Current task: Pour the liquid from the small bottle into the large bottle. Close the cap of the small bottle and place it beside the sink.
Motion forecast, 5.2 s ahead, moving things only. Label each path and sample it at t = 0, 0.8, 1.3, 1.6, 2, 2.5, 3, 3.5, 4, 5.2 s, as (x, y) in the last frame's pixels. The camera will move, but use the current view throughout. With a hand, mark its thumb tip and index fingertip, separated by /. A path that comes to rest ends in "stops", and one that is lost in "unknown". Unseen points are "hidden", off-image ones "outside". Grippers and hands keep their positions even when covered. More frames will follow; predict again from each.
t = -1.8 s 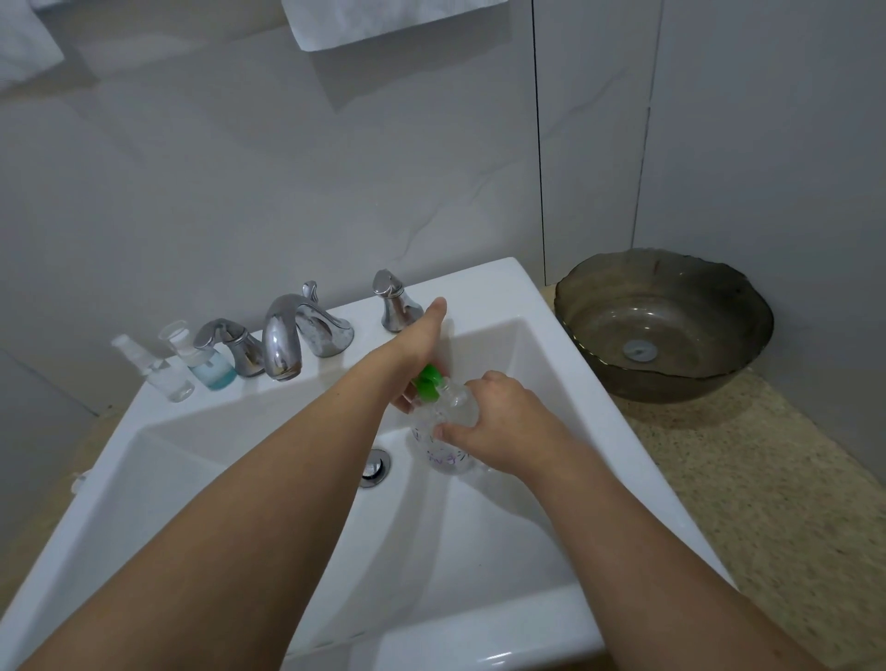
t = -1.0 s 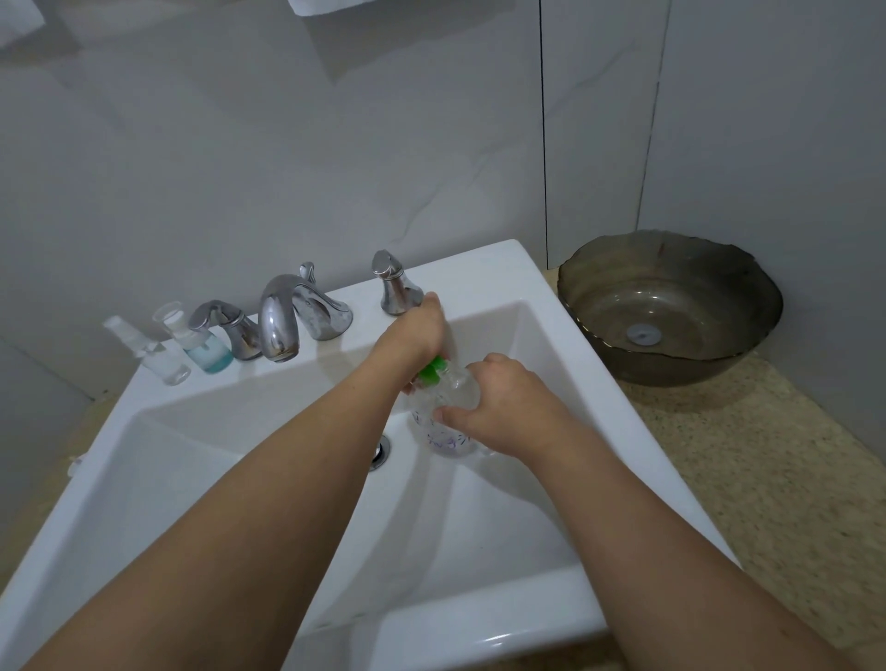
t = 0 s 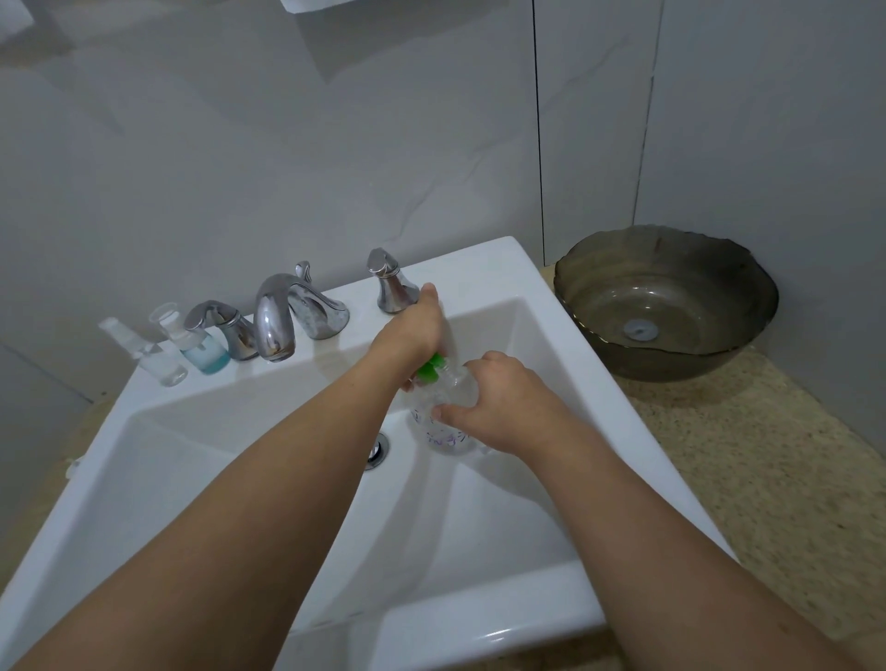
small clear plastic bottle: (467, 392) (466, 391) (466, 390) (468, 395) (351, 455) (95, 533) (123, 463) (172, 437) (216, 426) (193, 420)
white pump cap with clear cover: (73, 468) (73, 468) (73, 468) (73, 468) (73, 468) (70, 469) (67, 471) (34, 425) (116, 383) (124, 405)
left hand: (426, 283)/(436, 340) (428, 290)/(435, 344) (419, 291)/(450, 356) (387, 311)/(427, 363) (275, 402)/(299, 443) outside (59, 470)/(34, 467) (48, 420)/(47, 431) (126, 365)/(91, 376) (115, 381)/(125, 407)
right hand: (432, 405)/(457, 380) (429, 404)/(456, 375) (433, 409)/(459, 383) (437, 408)/(467, 387) (307, 479)/(350, 447) (29, 554)/(92, 512) (85, 473)/(114, 455) (133, 447)/(159, 432) (182, 445)/(196, 426) (163, 446)/(173, 426)

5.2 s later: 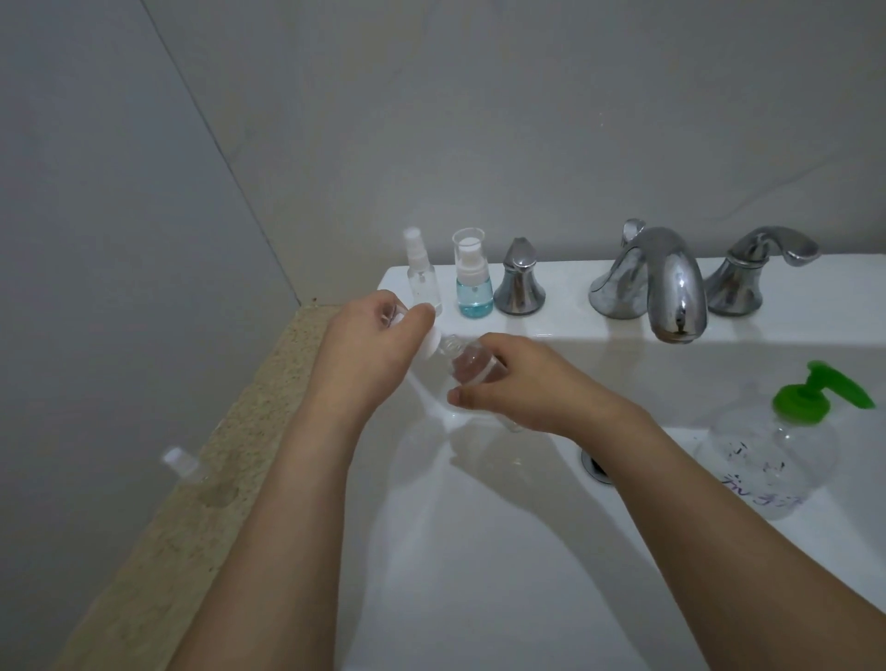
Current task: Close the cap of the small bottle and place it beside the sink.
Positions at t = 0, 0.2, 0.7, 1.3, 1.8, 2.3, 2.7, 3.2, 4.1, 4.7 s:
small clear plastic bottle: (480, 371) (478, 375) (469, 374) (469, 372) (470, 374) (471, 374) (472, 378) (476, 381) (485, 385) (484, 390)
white pump cap with clear cover: (417, 331) (416, 332) (429, 348) (426, 342) (433, 353) (437, 356) (434, 359) (441, 370) (435, 360) (439, 363)
left hand: (425, 302)/(410, 332) (423, 304)/(409, 332) (447, 313)/(413, 350) (455, 333)/(440, 335) (454, 321)/(430, 348) (453, 330)/(437, 348) (460, 330)/(435, 356) (444, 354)/(442, 357) (462, 362)/(445, 358) (463, 370)/(447, 359)
right hand: (447, 390)/(454, 370) (446, 398)/(452, 378) (440, 400)/(452, 377) (445, 395)/(466, 376) (446, 399)/(470, 376) (448, 400)/(469, 377) (450, 404)/(472, 377) (454, 408)/(480, 375) (452, 410)/(470, 388) (454, 412)/(462, 391)

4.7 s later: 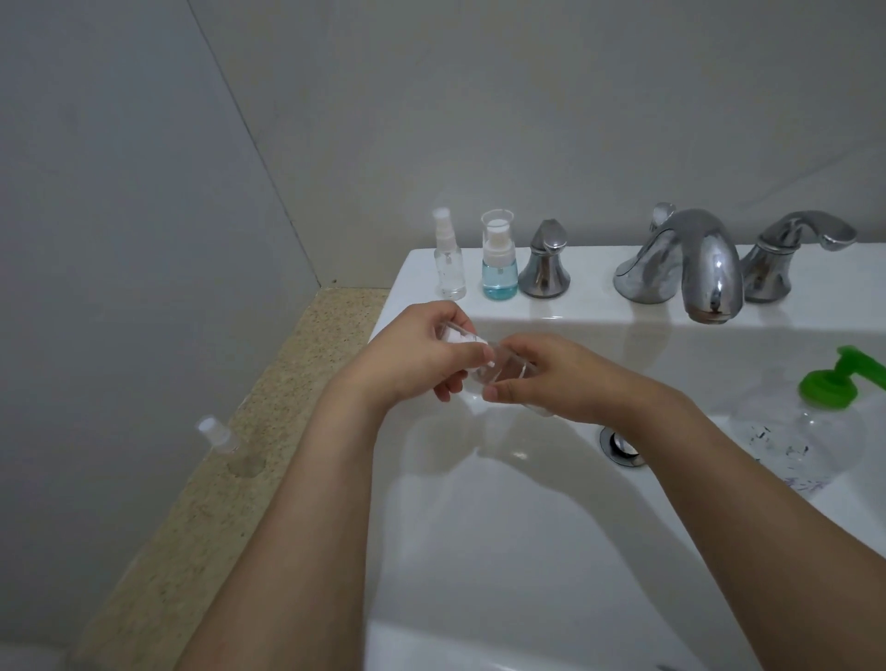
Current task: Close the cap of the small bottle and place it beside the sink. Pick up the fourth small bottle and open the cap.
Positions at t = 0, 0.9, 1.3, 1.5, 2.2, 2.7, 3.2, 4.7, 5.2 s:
small clear plastic bottle: (509, 369) (322, 345) (326, 370) (324, 362) stops
white pump cap with clear cover: (464, 343) (310, 276) (314, 311) (309, 321) stops
slim clear spray bottle: (239, 458) hidden hidden hidden (273, 429) (397, 482) (397, 487) (412, 434) (411, 433)
small white spray cap: (215, 432) (215, 432) (215, 432) (215, 432) (252, 408) (350, 462) (329, 481) (329, 401) (306, 401)
left hand: (488, 351)/(472, 340) (318, 296)/(298, 291) (334, 334)/(307, 327) (284, 302)/(244, 292) (222, 387)/(229, 395) (354, 462)/(356, 452) (356, 455)/(361, 438) (334, 403)/(329, 436) (317, 395)/(311, 442)
right hand: (479, 391)/(486, 372) (354, 358)/(376, 297) (342, 373)/(364, 311) (334, 382)/(359, 317) (317, 452)/(343, 371) (390, 486)/(398, 445) (391, 498)/(404, 458) (412, 444)/(430, 420) (411, 441)/(429, 420)

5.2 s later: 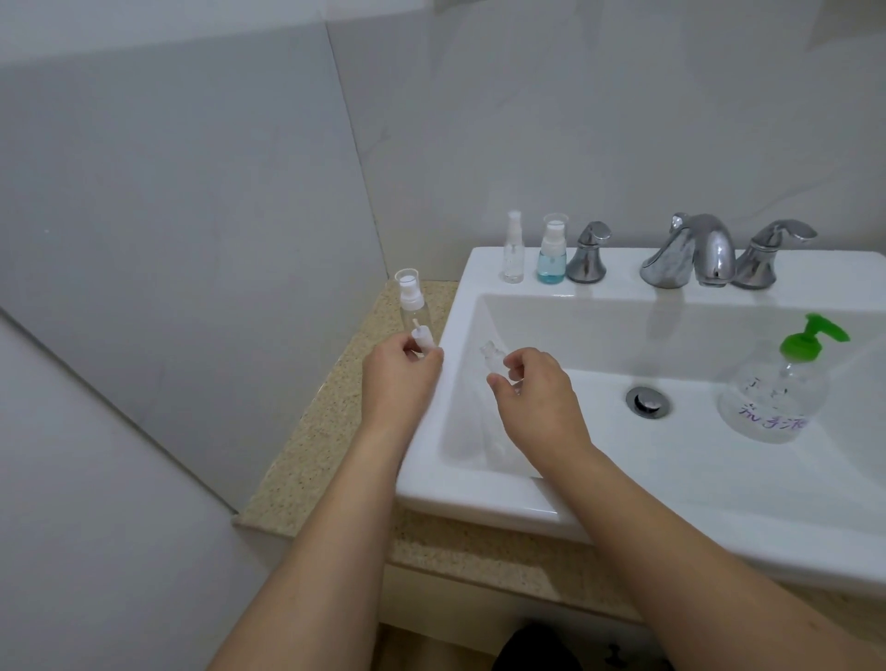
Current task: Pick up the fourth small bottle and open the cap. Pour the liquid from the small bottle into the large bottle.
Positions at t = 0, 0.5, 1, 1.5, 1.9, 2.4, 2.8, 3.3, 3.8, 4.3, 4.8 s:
slim clear spray bottle: (498, 362) (495, 368) (583, 379) (817, 398) (845, 373) (851, 365) (838, 370) (846, 361) (843, 372) (853, 363) (851, 360)
small white spray cap: (422, 339) (387, 383) stops
round clear bottle with green pump: (774, 393) (774, 393) (774, 393) (774, 393) (774, 393) (767, 393) (754, 394) (754, 391) (749, 392) (755, 397) (757, 393)
left hand: (428, 336)/(424, 369) (395, 386)/(395, 407) (447, 313)/(457, 318) (737, 328)/(718, 359) (801, 288)/(774, 338) (787, 328)/(776, 359) (767, 335)/(759, 362) (832, 294)/(756, 342) (801, 302)/(766, 338) (840, 289)/(747, 337) (854, 287)/(766, 347)
right hand: (497, 370)/(507, 359) (493, 375)/(502, 365) (575, 386)/(585, 377) (817, 400)/(816, 395) (851, 373)/(847, 369) (853, 364)/(849, 375) (840, 368)/(837, 372) (849, 359)/(844, 361) (842, 368)/(843, 378) (849, 363)/(850, 363) (852, 362)/(850, 360)

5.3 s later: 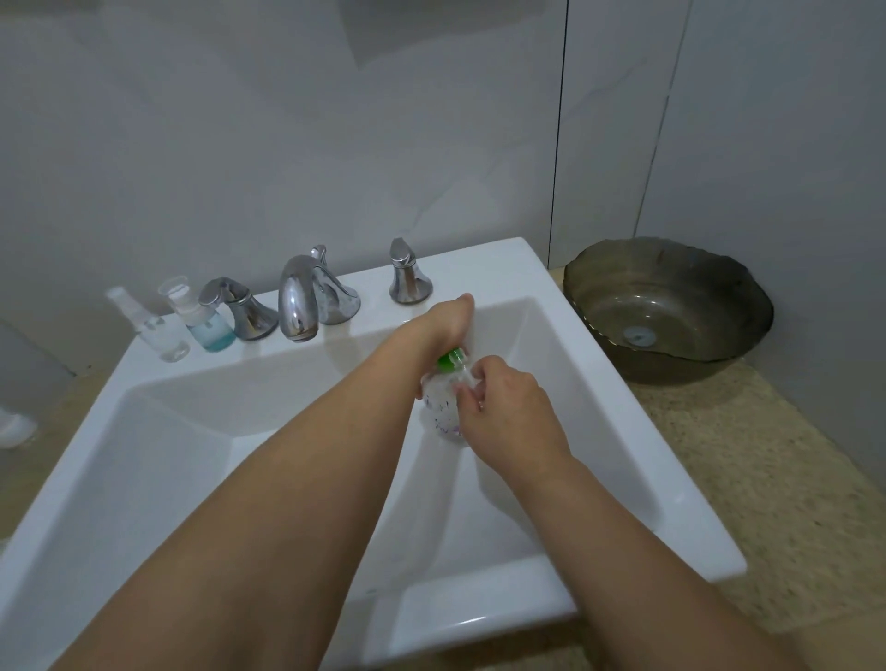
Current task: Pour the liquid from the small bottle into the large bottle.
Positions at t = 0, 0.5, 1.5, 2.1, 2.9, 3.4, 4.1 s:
left hand: (464, 302)/(466, 349) (473, 306)/(452, 356) (470, 294)/(448, 349) (445, 308)/(455, 335) (468, 308)/(455, 353) (442, 324)/(451, 336) (457, 333)/(464, 348)

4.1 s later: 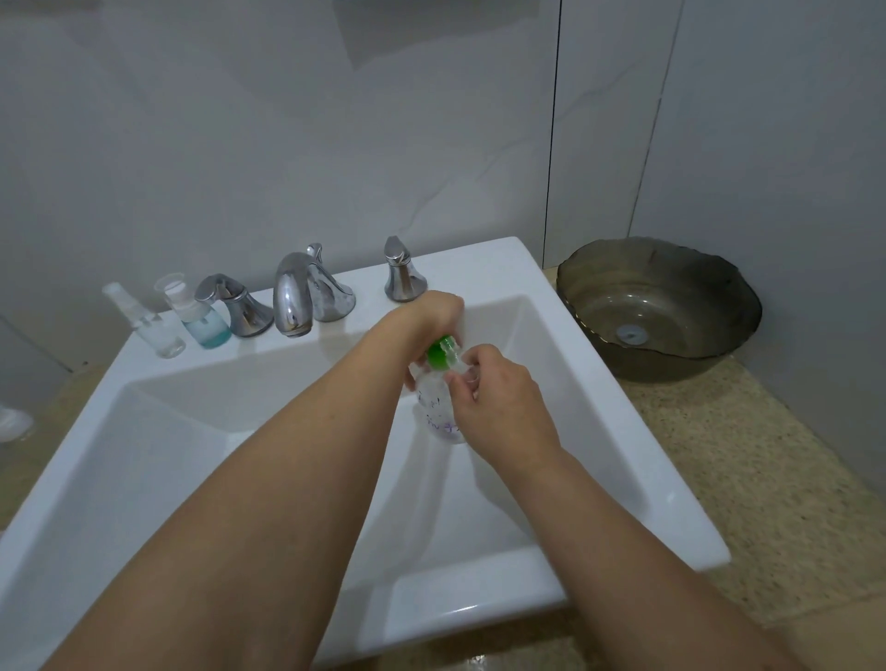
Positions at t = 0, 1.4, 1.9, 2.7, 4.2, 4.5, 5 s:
left hand: (452, 330)/(459, 346) (460, 351)/(447, 336) (472, 295)/(468, 357) (448, 314)/(464, 343) (477, 280)/(471, 359) (453, 297)/(463, 340) (471, 292)/(457, 357)

